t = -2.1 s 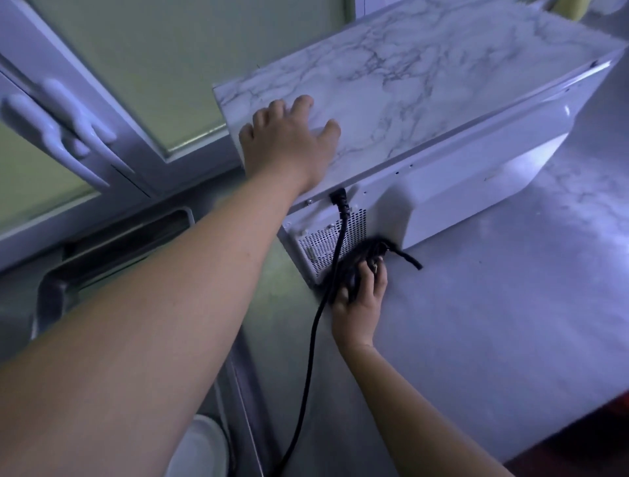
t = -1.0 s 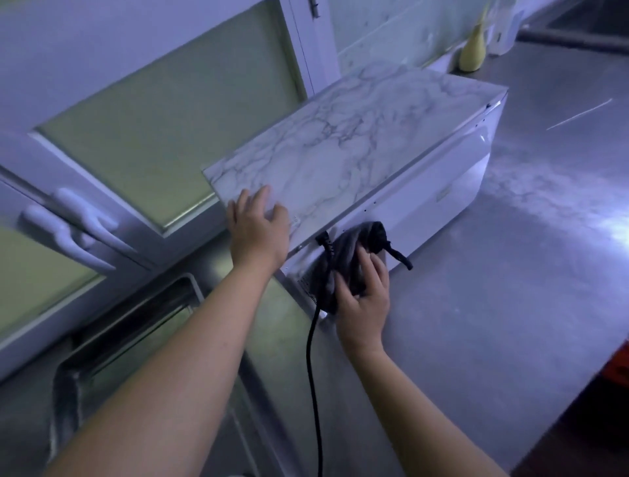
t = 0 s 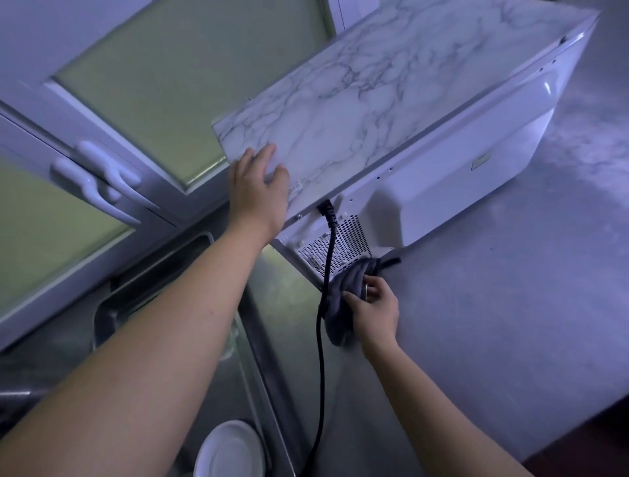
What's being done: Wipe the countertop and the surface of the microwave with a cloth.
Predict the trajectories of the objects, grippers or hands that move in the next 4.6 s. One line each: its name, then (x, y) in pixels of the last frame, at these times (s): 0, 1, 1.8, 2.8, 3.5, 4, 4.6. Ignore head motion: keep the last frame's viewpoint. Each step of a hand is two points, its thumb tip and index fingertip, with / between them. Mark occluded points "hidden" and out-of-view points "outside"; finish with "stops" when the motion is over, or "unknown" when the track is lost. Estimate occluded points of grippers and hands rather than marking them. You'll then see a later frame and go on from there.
gray and yellow cloth: (346, 295) (327, 301) (437, 380) (437, 398) (498, 322) outside outside
left hand: (277, 166)/(272, 143) (276, 166)/(272, 141) (280, 158)/(274, 140) (412, 415)/(388, 381) (475, 327)/(478, 292) (620, 278)/(618, 237) outside
right hand: (344, 293)/(355, 282) (317, 299)/(334, 286) (426, 355)/(433, 338) (492, 406)/(489, 389) (557, 300)/(521, 237) outside outside

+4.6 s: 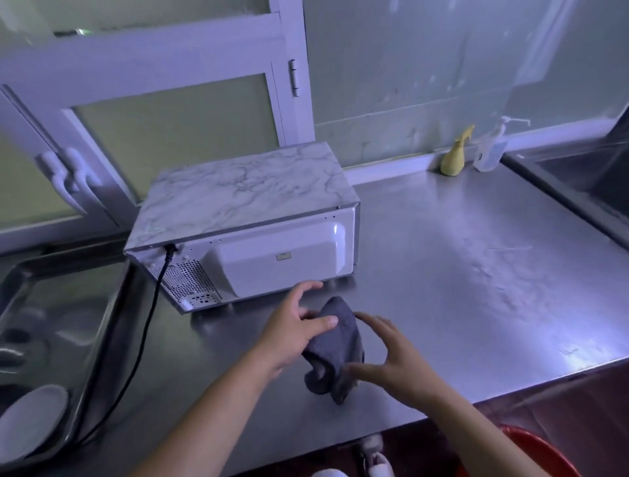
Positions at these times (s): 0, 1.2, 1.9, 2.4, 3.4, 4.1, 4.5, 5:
gray and yellow cloth: (334, 349) (398, 301) (399, 199) (330, 111) (334, 138) (390, 215) (370, 217) (305, 265)
marble-topped microwave: (248, 221) (248, 221) (248, 221) (259, 215) (258, 223) (277, 269) (264, 287) (253, 288)
left hand: (338, 319)/(327, 285) (380, 286)/(394, 271) (257, 206)/(216, 204) (249, 216)/(232, 242) (239, 218)/(214, 246) (198, 243)/(195, 250) (229, 303)/(189, 255) (266, 386)/(231, 319)
right hand: (344, 369)/(351, 312) (408, 294)/(380, 269) (400, 194)/(401, 173) (339, 133)/(323, 128) (312, 154)/(322, 151) (348, 241)/(380, 232) (338, 280)/(357, 222) (339, 344)/(303, 271)

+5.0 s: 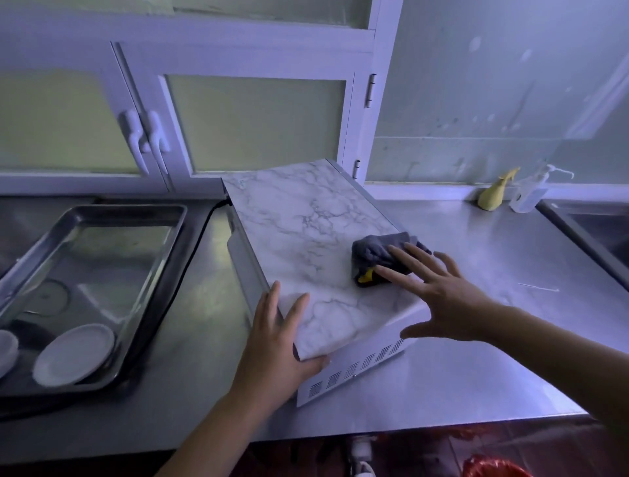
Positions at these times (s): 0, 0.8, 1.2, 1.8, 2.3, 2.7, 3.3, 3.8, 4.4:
gray and yellow cloth: (381, 258) (337, 236) (323, 223) (316, 225) (315, 227) (353, 282) (385, 295) (363, 277) (381, 293)
marble-topped microwave: (319, 270) (308, 247) (301, 237) (297, 232) stops
left hand: (328, 358)/(306, 291) (262, 320)/(266, 259) (251, 298)/(258, 242) (269, 279)/(259, 238) (273, 221)/(285, 213) (302, 243)/(313, 221) (324, 249)/(334, 230) (327, 248)/(336, 230) (334, 246)/(341, 229)
right hand: (399, 336)/(381, 262) (336, 311)/(328, 244) (312, 280)/(313, 227) (324, 247)/(315, 194) (332, 234)/(308, 208) (354, 295)/(363, 269) (380, 289)/(426, 285) (361, 294)/(378, 284) (375, 306)/(384, 295)

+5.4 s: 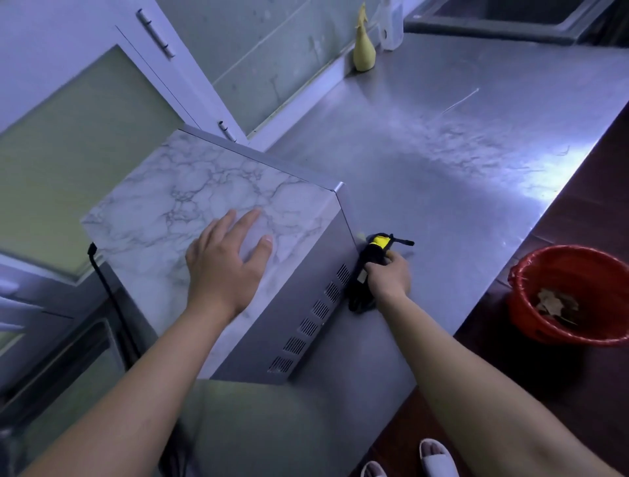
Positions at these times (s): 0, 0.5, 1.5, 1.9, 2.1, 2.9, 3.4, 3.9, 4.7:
gray and yellow cloth: (370, 272) (305, 257) (326, 268) (315, 257) (320, 261) (363, 282) (298, 270) (303, 272) (338, 308)
right hand: (368, 267)/(369, 261) (333, 290)/(327, 240) (322, 251)/(344, 228) (298, 286)/(319, 252) (305, 287)/(325, 256) (373, 265)/(378, 258) (286, 304)/(294, 275) (293, 308)/(296, 278) (335, 296)/(348, 279)

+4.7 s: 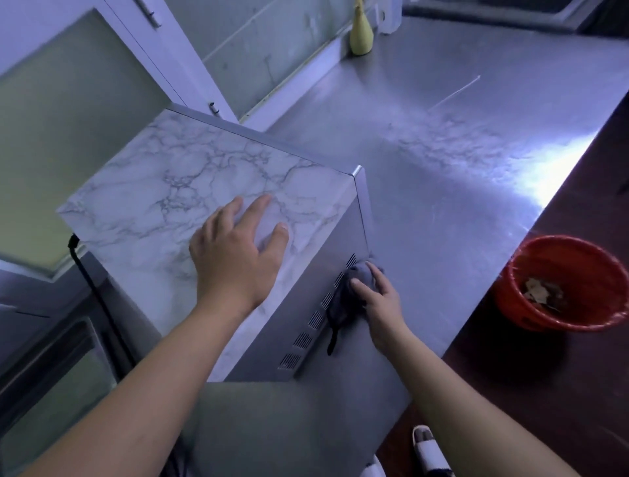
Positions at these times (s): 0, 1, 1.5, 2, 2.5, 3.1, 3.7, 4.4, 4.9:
gray and yellow cloth: (350, 295) (338, 312) (333, 312) (318, 305) (326, 329) (281, 318) (320, 344) (277, 363) (303, 368)
left hand: (278, 224)/(264, 195) (282, 218)/(269, 184) (273, 218)/(273, 189) (222, 254)/(222, 218) (226, 253)/(224, 220) (227, 244)/(221, 210) (227, 246)/(223, 216) (225, 248)/(220, 216) (224, 250)/(221, 220)
right hand: (347, 283)/(359, 265) (337, 306)/(350, 281) (348, 303)/(354, 275) (313, 331)/(313, 302) (336, 316)/(337, 306) (282, 348)/(279, 326) (333, 335)/(332, 324) (276, 388)/(273, 367) (307, 378)/(306, 363)

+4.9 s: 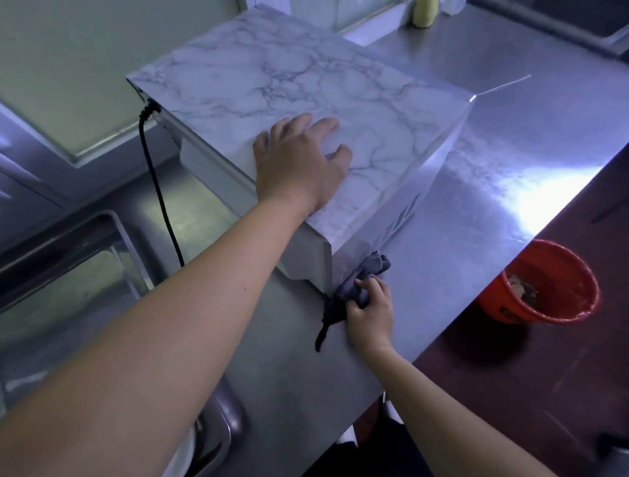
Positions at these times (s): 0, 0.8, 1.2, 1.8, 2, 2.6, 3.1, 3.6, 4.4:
gray and yellow cloth: (352, 290) (515, 231) (567, 167) (536, 162) (536, 162) (536, 162) (536, 162) hidden hidden
marble-topped microwave: (303, 148) (303, 148) (303, 148) (303, 148) (328, 149) (306, 163) (298, 181) (302, 170) (302, 170)
black power cord: (169, 226) (169, 226) (169, 226) (169, 226) (169, 226) (169, 226) (169, 226) (169, 226) (195, 308)
left hand: (342, 143)/(334, 118) (353, 152)/(332, 125) (469, 112)/(452, 85) (457, 97)/(415, 78) (361, 169)/(307, 147) (285, 212)/(267, 193) (163, 283)/(146, 262) (226, 470)/(223, 462) outside
right hand: (351, 302)/(352, 288) (516, 238)/(535, 222) (558, 180)/(555, 159) (490, 68)/(470, 83) (462, 74)/(456, 92) (448, 145)/(442, 145) (398, 104)/(392, 98) (278, 251)/(255, 246) (271, 402)/(253, 409)

